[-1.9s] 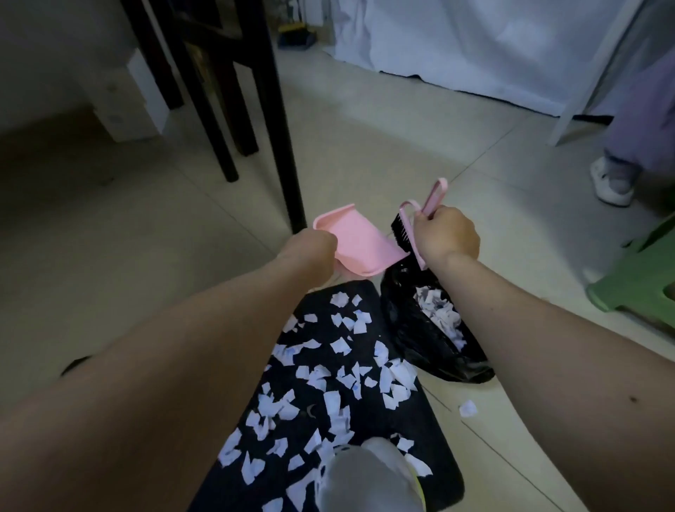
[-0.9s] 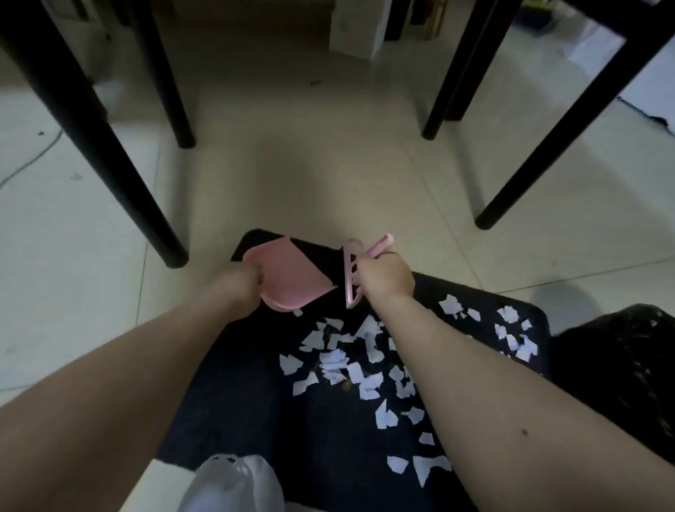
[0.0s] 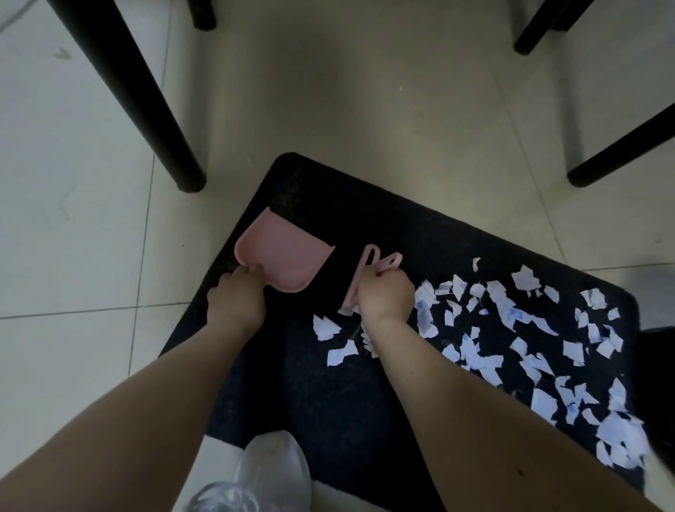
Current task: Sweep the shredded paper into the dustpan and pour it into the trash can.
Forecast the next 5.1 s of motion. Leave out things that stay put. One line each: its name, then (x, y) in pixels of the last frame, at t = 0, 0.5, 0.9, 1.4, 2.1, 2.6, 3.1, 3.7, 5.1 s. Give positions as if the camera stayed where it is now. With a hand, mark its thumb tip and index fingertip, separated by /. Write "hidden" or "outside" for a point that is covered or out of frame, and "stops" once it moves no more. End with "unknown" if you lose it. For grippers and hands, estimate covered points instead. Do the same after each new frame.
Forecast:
pink dustpan: (283, 251) (285, 256) (297, 265) (315, 272) (317, 272) (329, 272) (335, 278) (338, 276) (363, 312)
pink hand brush: (363, 276) (329, 319) (410, 314) (395, 326) (405, 301) (439, 323) (433, 348) (445, 350) (505, 257)
shredded white paper scraps: (501, 338) (509, 363) (526, 366) (529, 371) (540, 372) (543, 375) (534, 374) (536, 369) (484, 366)
left hand: (253, 296)/(255, 280) (255, 301)/(259, 284) (264, 307)/(268, 287) (284, 315)/(286, 295) (289, 315)/(288, 296) (299, 314)/(300, 297) (304, 320)/(304, 303) (307, 319)/(309, 298) (306, 318)/(335, 305)
right hand: (377, 262)/(367, 281) (337, 317)/(327, 331) (425, 308)/(413, 332) (412, 322)/(404, 346) (413, 297)/(400, 317) (451, 325)/(443, 334) (449, 344)/(437, 361) (461, 347)/(449, 363) (515, 256)/(501, 257)

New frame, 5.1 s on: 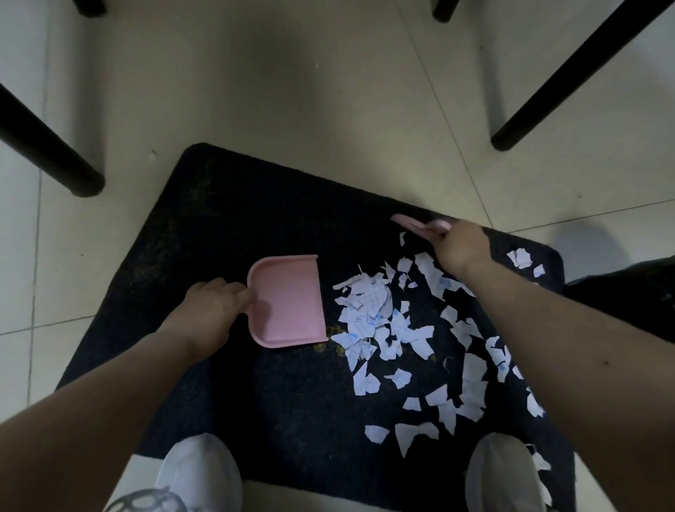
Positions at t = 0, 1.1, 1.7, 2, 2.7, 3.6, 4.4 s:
pink dustpan: (286, 301) (309, 312) (307, 318) (307, 319) (305, 298) outside outside
pink hand brush: (421, 227) (355, 285) (428, 305) (374, 310) (355, 281) outside outside
shredded white paper scraps: (411, 338) (433, 330) (397, 334) (439, 330) (464, 330) (426, 347) (426, 347)
left hand: (221, 315)/(256, 297) (254, 317)/(282, 302) (250, 323)/(287, 302) (253, 324)/(290, 307) (240, 307)/(283, 288) (627, 134)/(636, 129) outside
right hand: (427, 225)/(418, 227) (365, 290)/(361, 305) (436, 306)/(429, 325) (377, 310)/(368, 329) (376, 267)/(372, 307) outside outside

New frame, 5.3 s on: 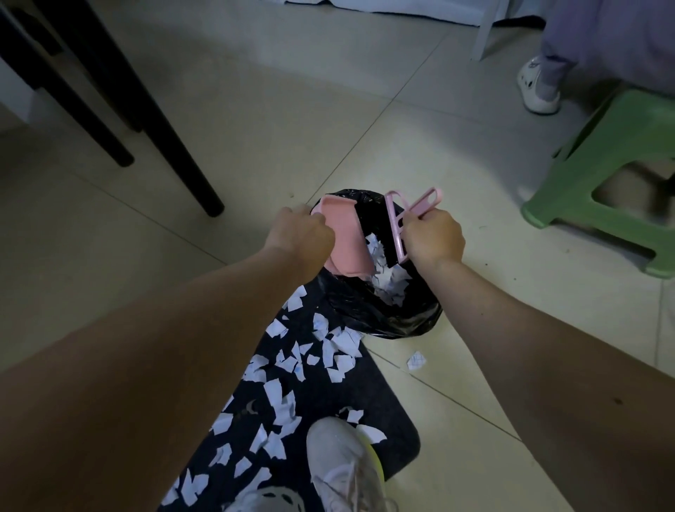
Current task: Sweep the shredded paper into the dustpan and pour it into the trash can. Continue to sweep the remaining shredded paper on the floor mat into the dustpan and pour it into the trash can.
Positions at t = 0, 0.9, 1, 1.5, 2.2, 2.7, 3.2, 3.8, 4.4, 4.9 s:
pink dustpan: (342, 239) (65, 291) (15, 314) outside (23, 508) (29, 509) (49, 486) (55, 473) (37, 466) (37, 466)
pink hand brush: (398, 224) (103, 255) (41, 275) (2, 405) (54, 420) (75, 388) (116, 414) (147, 379) (147, 327) (153, 345)
shredded white paper scraps: (285, 391) (285, 391) (285, 391) (285, 391) (285, 391) (268, 400) (255, 400) (243, 401) (212, 413) (208, 409)
left hand: (303, 242)/(315, 232) outside/(35, 278) outside outside outside outside outside/(29, 506) outside/(31, 493) (105, 420)/(125, 394) (119, 420)/(132, 403)
right hand: (418, 207)/(410, 232) (80, 213)/(109, 240) outside/(45, 262) outside/(18, 396) (54, 416)/(64, 417) (69, 391)/(78, 385) (111, 416)/(120, 411) (137, 381)/(165, 373) (132, 329)/(150, 330) (145, 343)/(162, 340)

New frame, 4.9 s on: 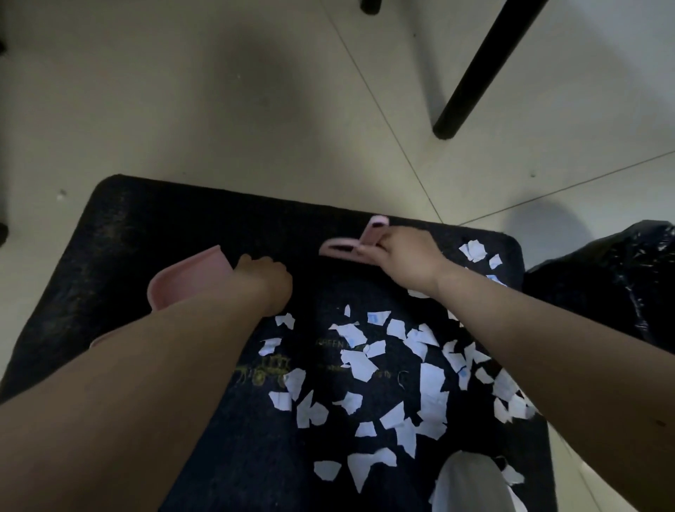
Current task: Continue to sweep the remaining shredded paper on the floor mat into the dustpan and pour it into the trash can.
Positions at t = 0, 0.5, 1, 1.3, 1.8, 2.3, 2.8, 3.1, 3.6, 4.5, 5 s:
pink hand brush: (356, 247) (359, 275) (411, 243) (420, 244) (429, 256) (498, 243) (511, 244) (449, 268) (474, 238) (446, 251) (415, 287)
shredded white paper scraps: (390, 364) (391, 364) (395, 367) (400, 368) (409, 367) (412, 367) (410, 365) (413, 366) (409, 368) (412, 370) (391, 376)
left hand: (272, 292)/(280, 280) (287, 300)/(291, 282) (318, 298)/(331, 277) (329, 300)/(339, 282) (341, 297)/(349, 284) (367, 304)/(380, 283) (364, 309)/(372, 284) (358, 307)/(367, 278) (357, 304)/(364, 279) (349, 302)/(356, 285) (341, 319)/(356, 300)
right hand: (358, 241)/(361, 246) (361, 268)/(365, 282) (419, 237)/(411, 245) (431, 243)/(427, 256) (442, 252)/(427, 253) (506, 246)/(503, 260) (520, 247)/(521, 257) (457, 261)/(460, 281) (478, 235)/(480, 248) (453, 242)/(455, 267) (423, 284)/(421, 308)

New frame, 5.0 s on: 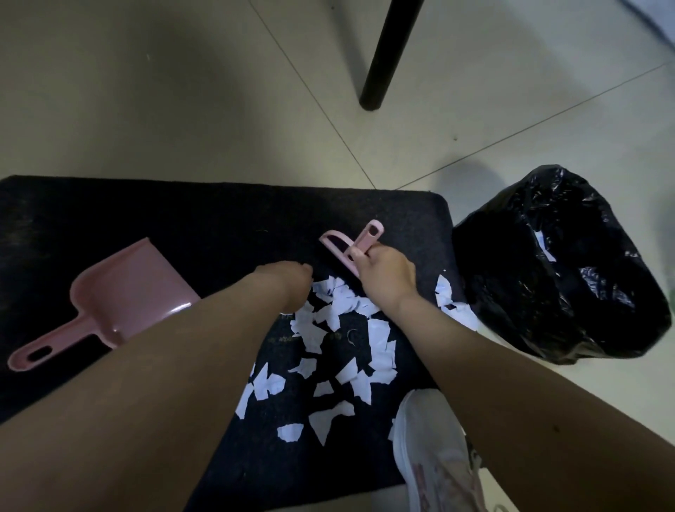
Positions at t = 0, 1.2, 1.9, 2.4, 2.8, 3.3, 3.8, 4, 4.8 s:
pink hand brush: (350, 249) (467, 288) (432, 269) (428, 295) (534, 371) (543, 382) (530, 350) (489, 349) (423, 326)
shredded white paper scraps: (343, 338) (364, 330) (354, 328) (362, 334) (325, 323) (325, 323) (325, 323) (325, 323) (326, 317)
left hand: (286, 290)/(300, 272) (320, 348)/(334, 333) (324, 331)/(337, 321) (346, 330)/(359, 318) (413, 377)/(414, 362) (416, 385)/(419, 366) (406, 383)/(409, 362) (401, 382)/(402, 362) (361, 382)/(367, 355)
right hand: (357, 246)/(359, 268) (474, 286)/(469, 305) (434, 267)/(429, 277) (433, 302)/(426, 313) (551, 381)/(534, 389) (553, 388)/(543, 395) (538, 353)/(527, 375) (498, 351)/(485, 364) (424, 330)/(418, 337)

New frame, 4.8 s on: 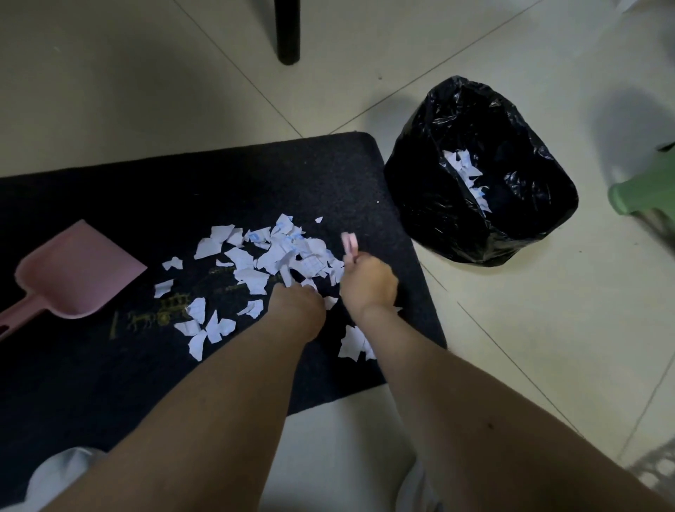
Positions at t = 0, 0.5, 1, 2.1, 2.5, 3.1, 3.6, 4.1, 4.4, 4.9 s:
pink hand brush: (350, 250) (354, 256) (373, 261) (385, 295) (301, 290) (323, 312) (301, 283) (290, 271) (288, 274) (326, 264)
shredded white paper scraps: (274, 267) (273, 268) (261, 276) (265, 285) (258, 279) (255, 275) (250, 277) (246, 276) (243, 267) (256, 261)
left hand: (304, 313)/(312, 291) (290, 316)/(299, 293) (284, 332)/(295, 309) (274, 363)/(287, 349) (263, 352)/(274, 335) (256, 355)/(272, 324) (241, 358)/(256, 329) (247, 354)/(269, 315) (254, 330)/(260, 284) (234, 330)/(248, 299)
right hand: (349, 253)/(350, 263) (351, 262)/(353, 271) (374, 261)/(368, 283) (391, 295)/(377, 316) (303, 291)/(302, 308) (315, 321)/(318, 330) (307, 279)/(299, 296) (292, 253)/(301, 279) (290, 258)/(290, 278) (319, 246)/(330, 268)

